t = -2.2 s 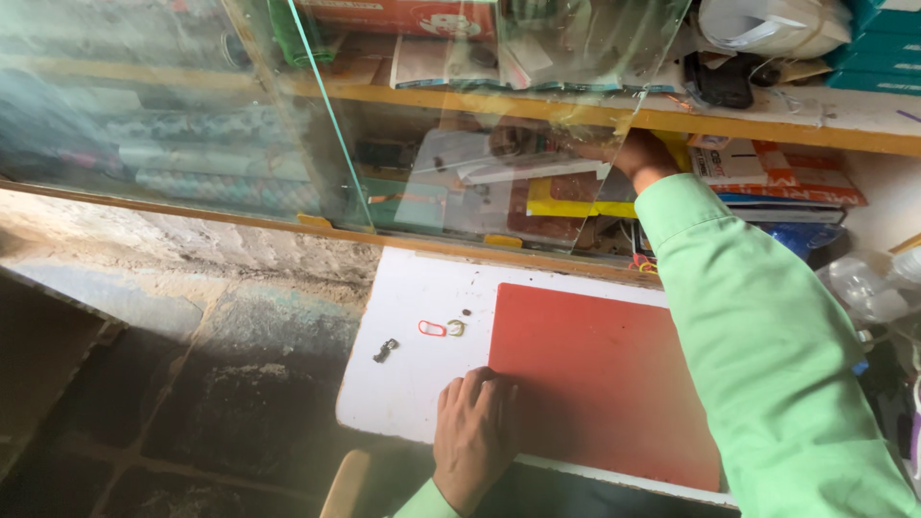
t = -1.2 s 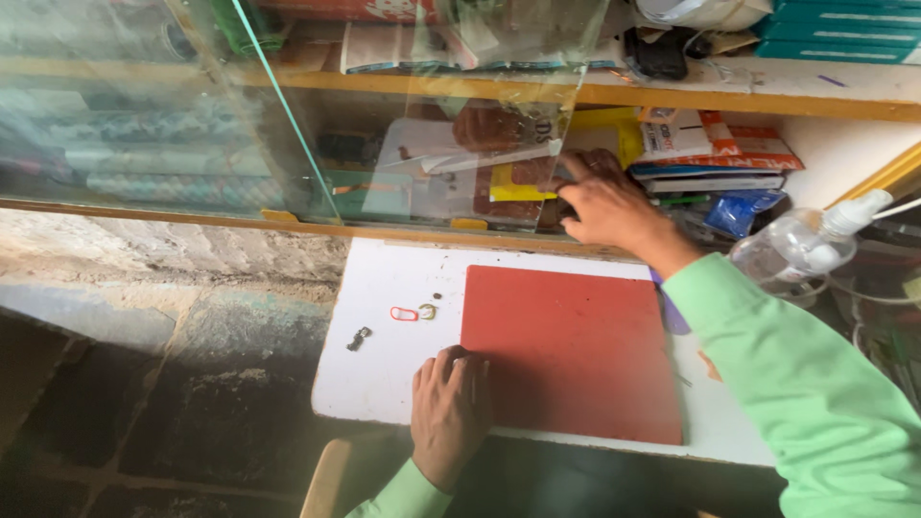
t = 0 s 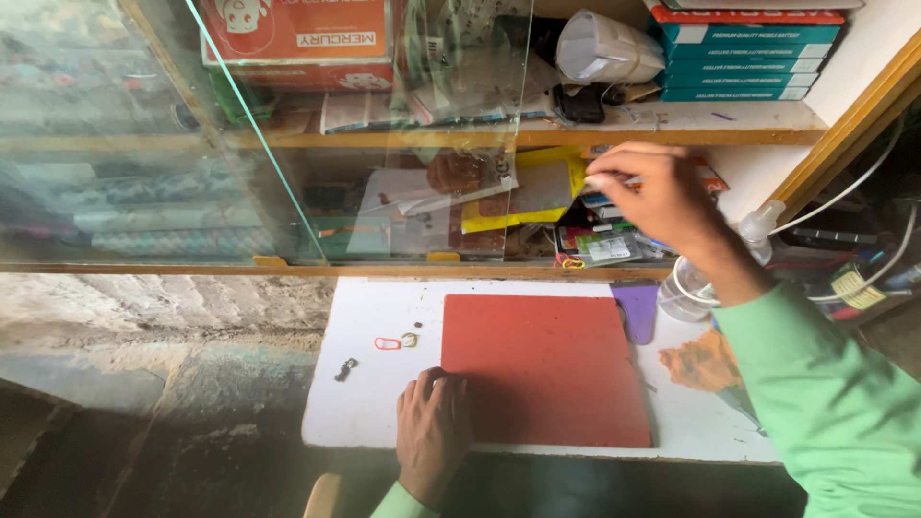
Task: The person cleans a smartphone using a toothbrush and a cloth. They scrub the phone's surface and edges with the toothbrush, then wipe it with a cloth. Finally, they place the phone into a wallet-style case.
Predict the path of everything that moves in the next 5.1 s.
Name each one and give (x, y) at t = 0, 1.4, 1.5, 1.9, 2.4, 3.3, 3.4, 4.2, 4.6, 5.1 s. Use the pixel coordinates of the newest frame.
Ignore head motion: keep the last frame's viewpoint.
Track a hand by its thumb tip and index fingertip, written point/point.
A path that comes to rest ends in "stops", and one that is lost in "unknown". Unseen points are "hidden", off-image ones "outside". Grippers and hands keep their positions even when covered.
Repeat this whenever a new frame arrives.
black phone panel with tape roll on top: hidden (794, 353) (794, 353) (754, 339) (806, 317) (769, 347) stops
right hand: (593, 179)/(593, 172) outside outside (761, 364)/(779, 350) (780, 348)/(789, 343) outside outside (844, 397)/(838, 376) outside outside

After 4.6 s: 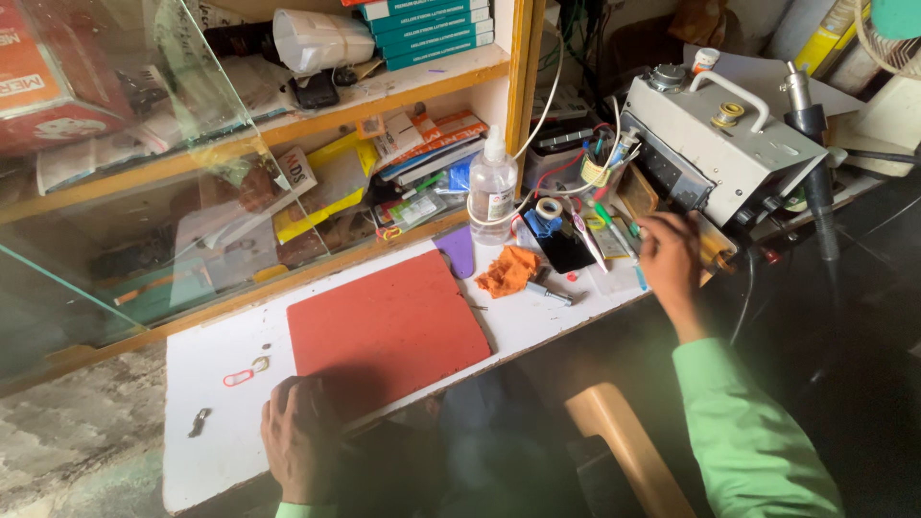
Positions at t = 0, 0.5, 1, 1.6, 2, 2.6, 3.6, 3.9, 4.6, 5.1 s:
tan leather wallet phone case: hidden hidden hidden hidden hidden hidden hidden hidden (306, 185) (360, 315)
left hand: (317, 385)/(314, 381) (318, 384)/(317, 382) (313, 390)/(310, 385) (306, 394)/(304, 390) (300, 393)/(298, 392) (297, 395)/(292, 393) (304, 397)/(299, 386) (307, 397)/(300, 382) (299, 396)/(293, 386) (329, 328)/(297, 318)
right hand: (648, 232)/(640, 220) (682, 241)/(674, 226) (577, 268)/(568, 256) (479, 363)/(466, 354) (478, 357)/(467, 347) (359, 218)/(337, 195) (274, 208)/(267, 163) (249, 230)/(239, 185) (339, 210)/(330, 162) (372, 356)/(392, 296)

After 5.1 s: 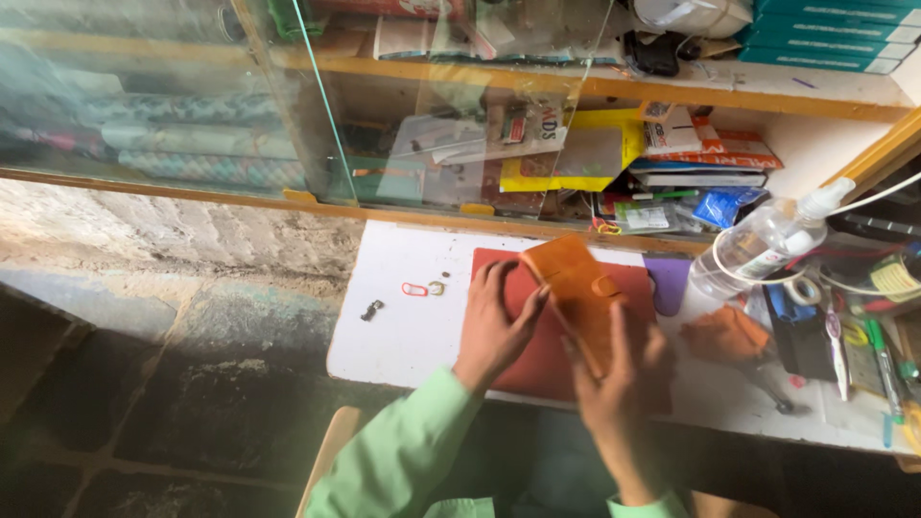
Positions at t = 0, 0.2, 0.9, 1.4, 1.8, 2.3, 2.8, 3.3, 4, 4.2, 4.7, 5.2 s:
tan leather wallet phone case: (578, 299) (566, 312) (564, 323) (531, 318) (550, 300) (544, 284) (540, 280) (536, 276) (533, 279) stops
black smartphone: hidden hidden hidden (568, 310) (593, 304) (592, 303) (586, 298) (577, 291) (580, 292) (581, 290) (564, 297) (559, 295)
left hand: (542, 294)/(513, 267) (560, 287)/(526, 248) (539, 251)/(522, 258) (497, 220)/(531, 244) (473, 205)/(512, 225) (540, 268)/(549, 261) (541, 250)/(564, 255) (532, 248)/(555, 247) (534, 247)/(558, 246) (531, 248)/(557, 247) stops
right hand: (568, 345)/(623, 301) (543, 362)/(591, 317) (603, 303)/(604, 309) (625, 301)/(617, 294) (622, 303)/(614, 297) (619, 314)/(626, 297) (607, 314)/(627, 289) (605, 304)/(616, 279) (609, 302)/(618, 282) (605, 306)/(619, 278) (592, 312)/(594, 287) (588, 318)/(582, 292)

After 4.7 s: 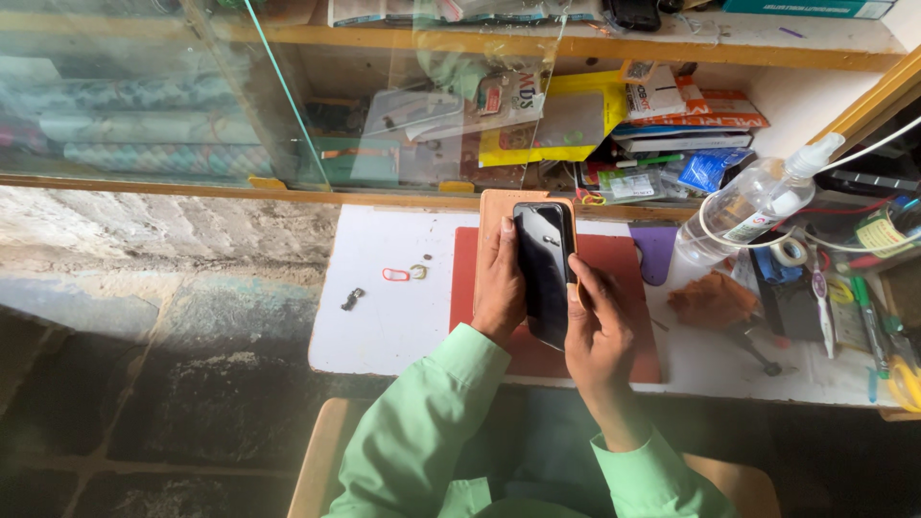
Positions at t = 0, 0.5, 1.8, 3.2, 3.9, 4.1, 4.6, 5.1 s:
tan leather wallet phone case: (508, 256) (507, 259) (507, 257) (533, 282) stops
black smartphone: (544, 273) (538, 272) (557, 268) (581, 282) (588, 281) (589, 282) stops
left hand: (504, 226)/(530, 222) (505, 228)/(532, 228) (507, 229)/(530, 237) (573, 225)/(578, 195) (613, 232)/(614, 236) (614, 236)/(604, 239) (620, 229)/(643, 206) (613, 237)/(622, 220)
right hand: (573, 288)/(573, 262) (568, 294)/(561, 267) (601, 274)/(601, 244) (620, 285)/(619, 262) (527, 314)/(633, 268) (531, 312)/(632, 264) (531, 318)/(638, 270) (539, 309)/(623, 263)

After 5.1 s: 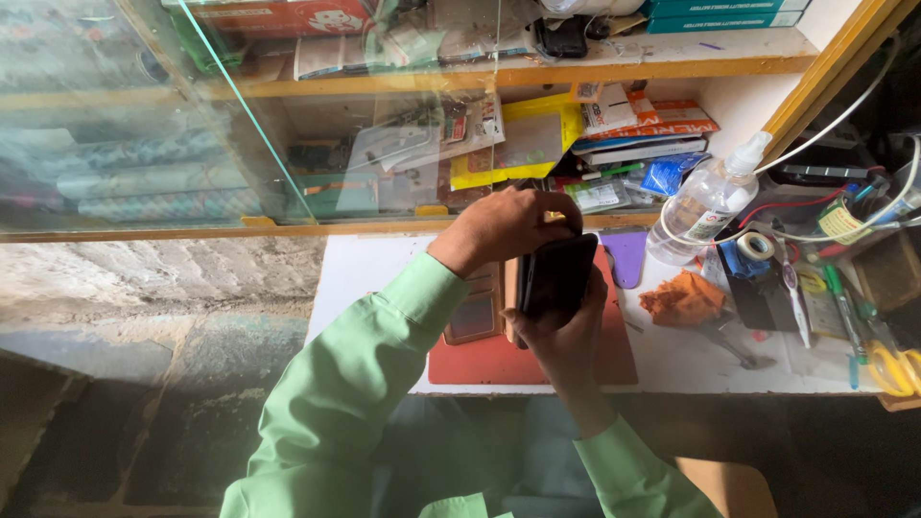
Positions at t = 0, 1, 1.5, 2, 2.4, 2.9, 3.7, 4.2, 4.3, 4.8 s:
tan leather wallet phone case: (499, 294) (493, 285) (492, 289) (492, 291) (484, 293) (479, 293) (474, 287) (489, 281) (487, 284) (490, 290)
black smartphone: (557, 282) (564, 260) (553, 262) (537, 273) (530, 279) (524, 282) (540, 280) (541, 274) (536, 273) (569, 289)
left hand: (567, 240)/(574, 224) (526, 219)/(541, 196) (526, 219)/(539, 212) (529, 212)/(539, 200) (529, 215)/(528, 209) (509, 215)/(508, 210) (523, 237)/(510, 209) (518, 301)/(509, 286) (508, 298)/(507, 288) (504, 298)/(509, 300)
right hand: (508, 314)/(582, 264) (526, 293)/(611, 246) (520, 293)/(583, 246) (527, 286)/(572, 252) (546, 304)/(578, 269) (553, 343)/(564, 314) (547, 286)/(571, 253) (548, 286)/(558, 265) (535, 293)/(550, 274) (587, 291)/(601, 278)

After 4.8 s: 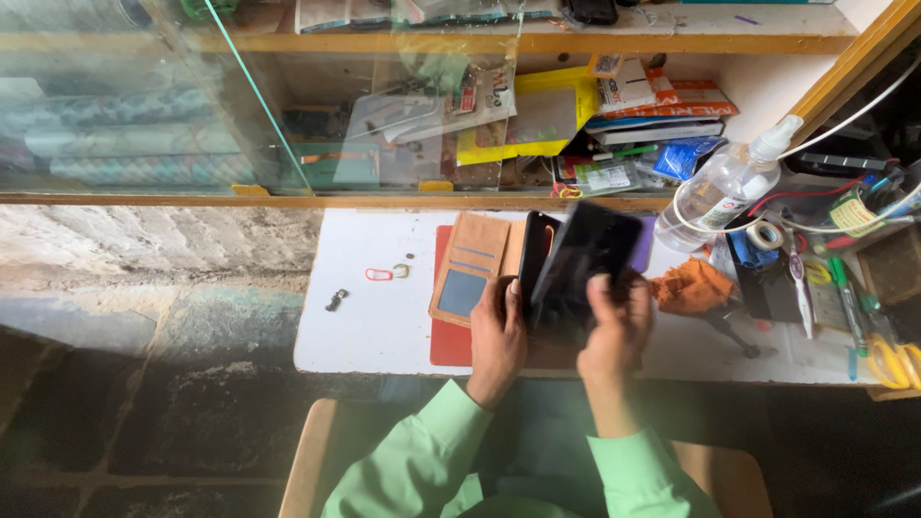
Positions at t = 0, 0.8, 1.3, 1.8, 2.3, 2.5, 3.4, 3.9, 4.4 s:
tan leather wallet phone case: (499, 270) (500, 276) (501, 271) (503, 271) (497, 269) (483, 267) (485, 267) (499, 285) (522, 312)
black smartphone: (583, 273) (590, 239) (548, 280) (546, 283) (543, 281) (536, 286) (546, 293) (548, 298) hidden
left hand: (515, 280)/(519, 281) (532, 323)/(511, 274) (525, 339)/(513, 300) (516, 343)/(510, 309) (524, 333)/(501, 302) (517, 274)/(502, 249) (529, 280)/(524, 269) (396, 260)/(393, 239) (502, 322)/(515, 300)
right hand: (602, 277)/(617, 263) (601, 240)/(618, 207) (557, 280)/(569, 225) (564, 246)/(567, 228) (579, 243)/(579, 219) (567, 261)/(572, 238) (580, 286)/(581, 250) (555, 314)/(557, 302) (563, 305)/(559, 265)

